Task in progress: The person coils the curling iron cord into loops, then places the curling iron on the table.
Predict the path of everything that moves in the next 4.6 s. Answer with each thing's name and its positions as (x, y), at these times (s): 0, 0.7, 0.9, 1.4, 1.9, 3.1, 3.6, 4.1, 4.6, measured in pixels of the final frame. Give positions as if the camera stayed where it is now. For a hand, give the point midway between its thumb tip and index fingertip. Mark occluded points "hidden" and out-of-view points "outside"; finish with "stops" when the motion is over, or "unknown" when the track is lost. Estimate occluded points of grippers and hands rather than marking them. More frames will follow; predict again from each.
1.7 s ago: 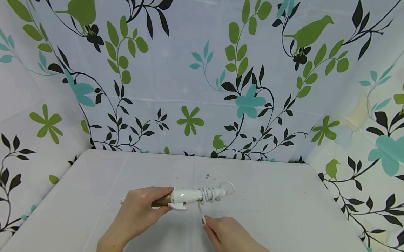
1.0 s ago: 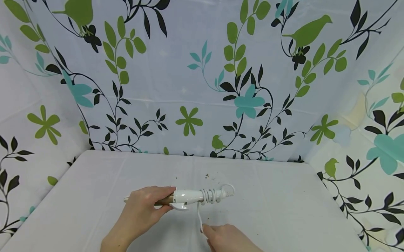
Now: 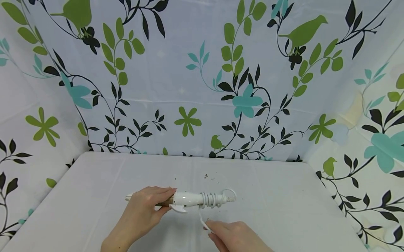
white curling iron with cord: (182, 199) (186, 203) (186, 203) (187, 204) (187, 205) (187, 208) (185, 204) (184, 199) (182, 196)
left hand: (170, 200) (172, 203) (173, 203) (175, 203) (175, 204) (174, 207) (174, 205) (174, 202) (171, 199)
right hand: (202, 232) (201, 225) (202, 216) (200, 205) (208, 191) (208, 187) (201, 191) (199, 196) (194, 212)

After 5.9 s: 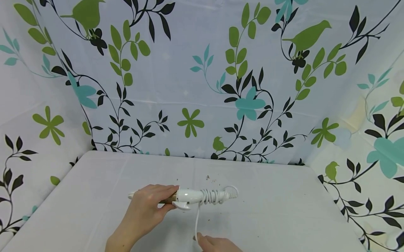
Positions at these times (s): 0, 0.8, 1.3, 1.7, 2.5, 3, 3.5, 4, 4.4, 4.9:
white curling iron with cord: (184, 196) (183, 195) (184, 196) (185, 198) (188, 201) (189, 202) stops
right hand: (189, 249) (194, 244) (198, 242) (211, 221) (216, 190) (219, 181) (217, 181) (217, 182) (216, 185) (212, 197)

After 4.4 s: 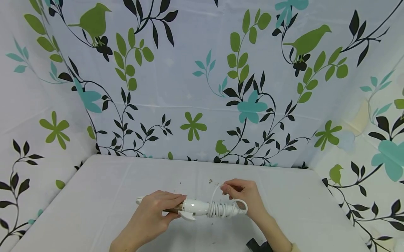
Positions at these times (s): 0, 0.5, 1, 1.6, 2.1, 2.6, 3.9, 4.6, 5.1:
right hand: (218, 188) (215, 200) (210, 212) (200, 223) (202, 227) (203, 232) (205, 238) (212, 218) (212, 203)

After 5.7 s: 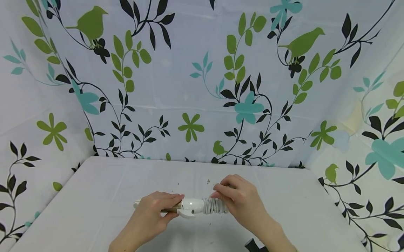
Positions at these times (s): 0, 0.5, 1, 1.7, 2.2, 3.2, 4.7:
white curling iron with cord: (189, 205) (191, 209) (195, 213) (194, 210) (194, 210) (195, 207) (197, 221)
left hand: (178, 206) (180, 209) (183, 213) (183, 210) (185, 210) (187, 209) (187, 225)
right hand: (209, 194) (212, 193) (212, 196) (205, 205) (202, 218) (204, 223) (208, 238)

